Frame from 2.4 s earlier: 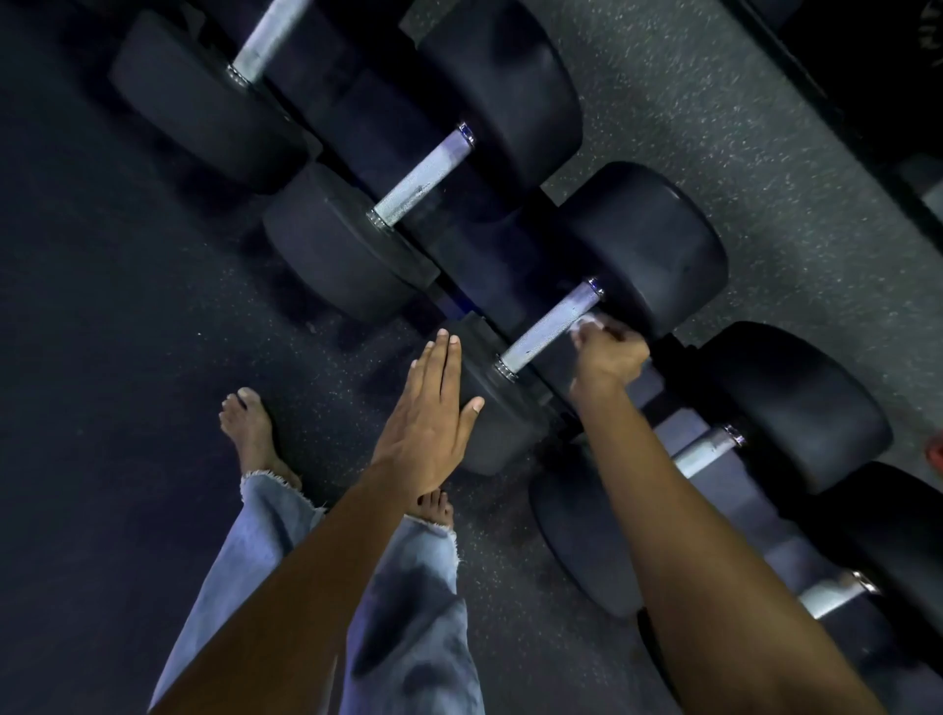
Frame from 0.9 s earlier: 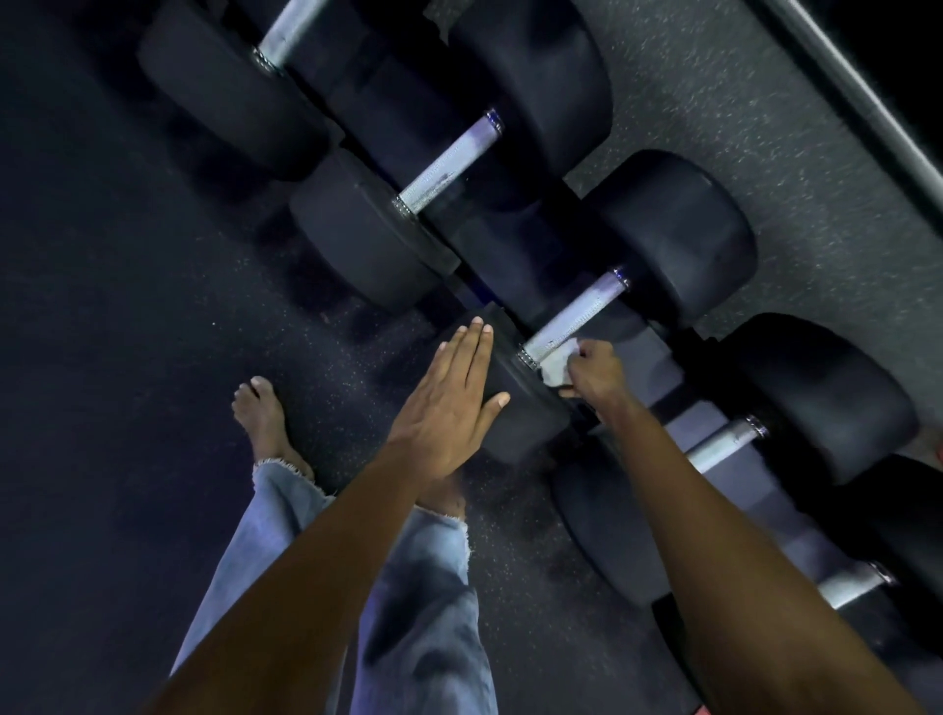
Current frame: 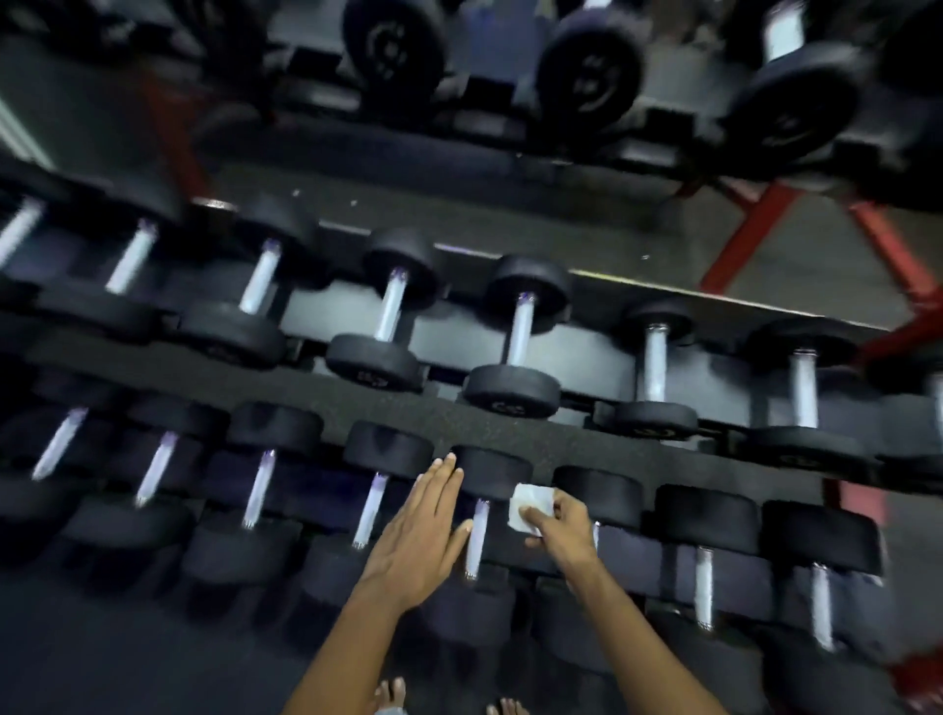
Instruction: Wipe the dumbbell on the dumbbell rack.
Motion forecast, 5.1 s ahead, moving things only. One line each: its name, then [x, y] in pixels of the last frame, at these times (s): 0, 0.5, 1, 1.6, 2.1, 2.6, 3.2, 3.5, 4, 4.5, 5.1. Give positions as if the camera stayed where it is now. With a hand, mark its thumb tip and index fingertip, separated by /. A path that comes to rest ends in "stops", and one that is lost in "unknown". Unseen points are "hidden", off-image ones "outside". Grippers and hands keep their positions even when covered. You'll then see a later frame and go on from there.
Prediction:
white wet wipe: [530, 507] [669, 542] [711, 585] [631, 577] [592, 545] [598, 548] [602, 548] [604, 561] [586, 534] [582, 580] [596, 535]
left hand: [471, 515]/[457, 472] [561, 480]/[560, 397] [660, 489]/[663, 459] [616, 517]/[640, 498] [607, 520]/[630, 509] [606, 518]/[631, 508] [607, 519]/[634, 510] [611, 513]/[634, 508] stops
right hand: [527, 509]/[527, 501] [661, 543]/[682, 539] [705, 593]/[708, 584] [626, 584]/[625, 576] [582, 570]/[606, 552] [587, 558]/[609, 547] [599, 561]/[598, 550] [603, 574]/[602, 570] [564, 549]/[564, 549] [568, 586]/[562, 578] [590, 549]/[590, 536]

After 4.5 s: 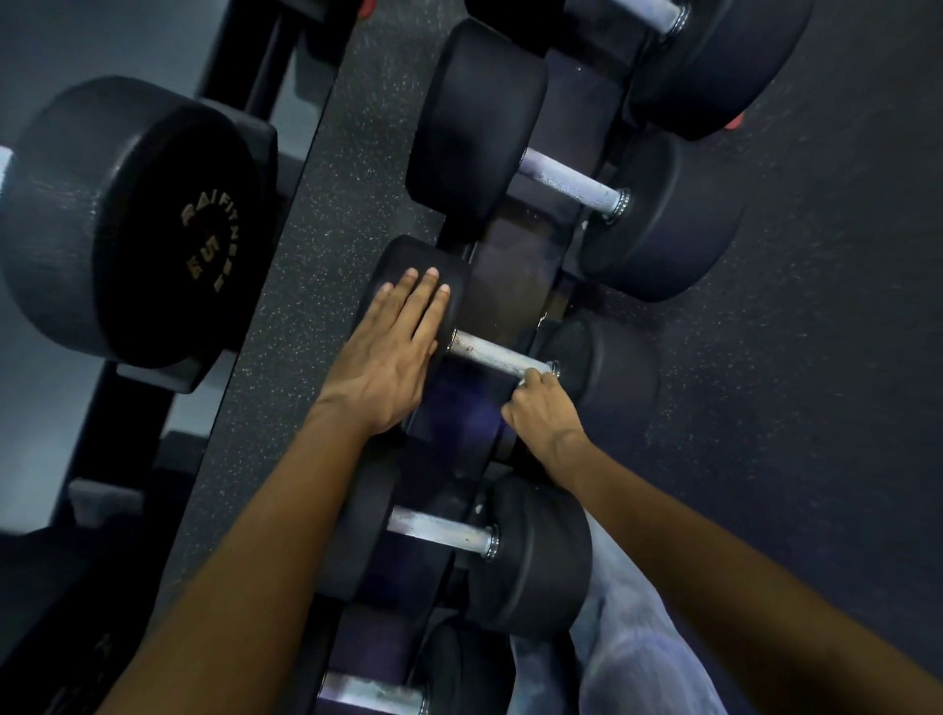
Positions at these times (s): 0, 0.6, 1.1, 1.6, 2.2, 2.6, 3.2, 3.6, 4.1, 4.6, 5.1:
white wet wipe: [526, 380] [467, 351] [465, 355] [512, 380] [522, 337] [536, 236] [535, 155] [604, 165] [538, 150] [564, 170] hidden
left hand: [427, 335]/[433, 282] [426, 336]/[434, 282] [424, 336]/[433, 281] [426, 336]/[434, 280] [426, 335]/[432, 281] [469, 245]/[463, 183] [505, 100]/[493, 51] [505, 99]/[497, 48] stops
right hand: [530, 410]/[516, 410] [486, 369]/[466, 362] [460, 298]/[450, 330] [498, 337]/[505, 361] [543, 331]/[539, 327] [550, 237]/[547, 230] [552, 188]/[534, 163] [627, 201]/[600, 169] [562, 151]/[545, 144] [592, 172]/[559, 167] [550, 155]/[549, 158]

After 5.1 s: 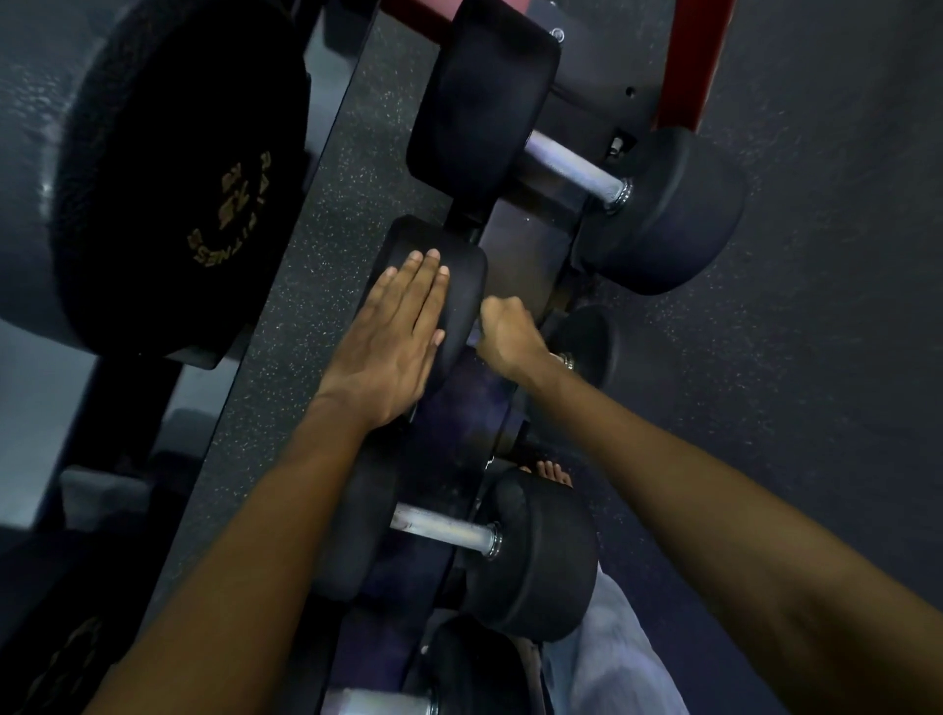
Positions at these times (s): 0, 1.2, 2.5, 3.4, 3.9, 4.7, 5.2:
white wet wipe: hidden [514, 372] [498, 365] [540, 333] [554, 265] [549, 171] [546, 129]
left hand: [436, 322]/[432, 260] [436, 322]/[433, 262] [439, 322]/[432, 262] [435, 321]/[432, 265] [448, 261]/[450, 181] [499, 120]/[510, 43] [496, 129]/[512, 43]
right hand: [492, 334]/[491, 332] [527, 399]/[534, 416] [481, 313]/[473, 338] [530, 313]/[545, 320] [572, 231]/[543, 257] [616, 172]/[601, 151] [561, 185]/[544, 158]

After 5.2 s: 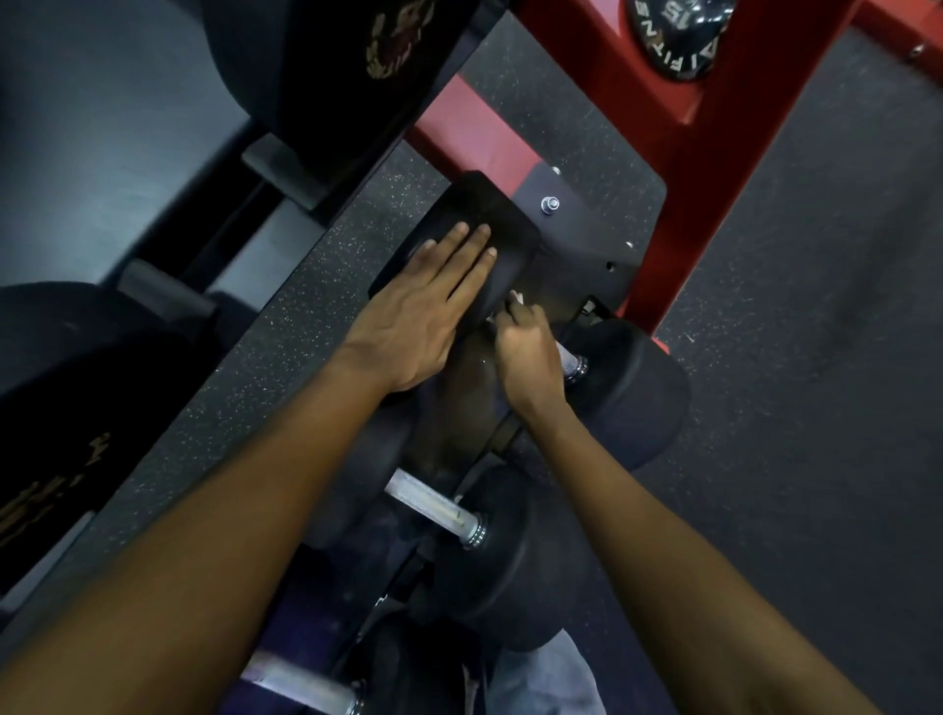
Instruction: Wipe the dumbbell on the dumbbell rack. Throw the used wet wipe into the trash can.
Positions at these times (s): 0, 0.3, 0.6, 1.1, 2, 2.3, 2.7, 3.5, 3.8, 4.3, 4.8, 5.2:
white wet wipe: [514, 299] [558, 345] [525, 362] [500, 346] [537, 310] [519, 298] [556, 331] [532, 290] [558, 294] hidden hidden hidden
left hand: [452, 312]/[486, 242] [449, 314]/[485, 241] [449, 312]/[486, 243] [451, 315]/[485, 242] [451, 317]/[485, 244] [449, 316]/[486, 244] [448, 317]/[484, 244] [461, 309]/[483, 246] [450, 320]/[441, 249] unknown
right hand: [516, 354]/[507, 324] [572, 370]/[565, 351] [558, 402]/[539, 375] [543, 394]/[525, 376] [556, 318]/[542, 319] [534, 299]/[529, 312] [565, 332]/[558, 331] [522, 278]/[523, 291] [552, 296]/[549, 285] unknown

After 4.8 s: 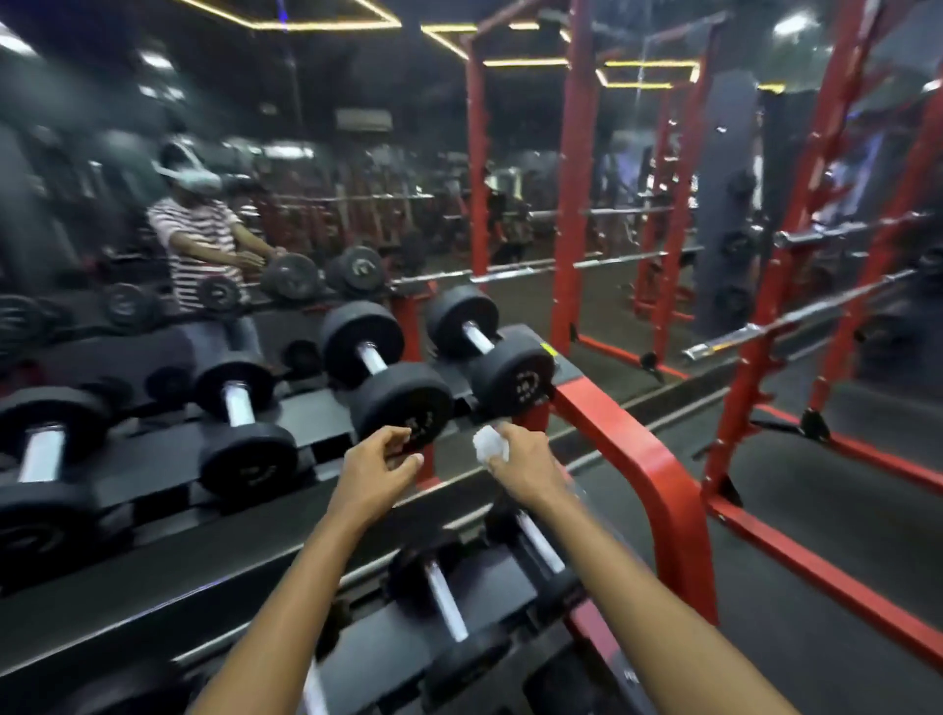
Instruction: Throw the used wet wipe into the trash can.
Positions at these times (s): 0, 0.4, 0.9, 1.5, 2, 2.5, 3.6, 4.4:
white wet wipe: [489, 444] [160, 458] hidden hidden hidden hidden hidden hidden
left hand: [412, 453]/[404, 430] outside unknown
right hand: [484, 448]/[492, 452] [141, 471]/[151, 467] unknown

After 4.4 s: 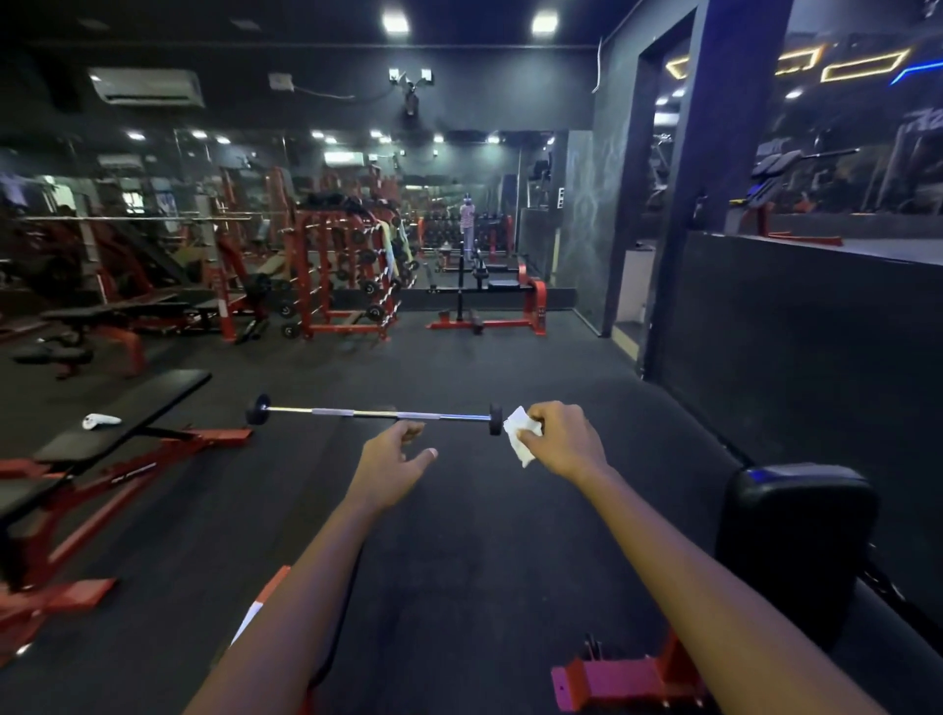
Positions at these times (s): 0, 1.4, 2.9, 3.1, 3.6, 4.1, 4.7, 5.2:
white wet wipe: [522, 433] [567, 307] [768, 318] [789, 329] [831, 349] [839, 346] [826, 352] [814, 363]
left hand: [431, 448]/[422, 426] [533, 307]/[532, 301] [734, 308]/[741, 306] [757, 318]/[764, 316] [806, 335]/[813, 334] [815, 337]/[823, 337] [807, 341]/[814, 341] [800, 352]/[806, 353]
right hand: [531, 429]/[541, 438] [575, 307]/[577, 308] [769, 318]/[769, 321] [791, 328]/[791, 332] [835, 349]/[834, 352] [843, 348]/[839, 348] [830, 354]/[827, 352] [816, 365]/[815, 364]

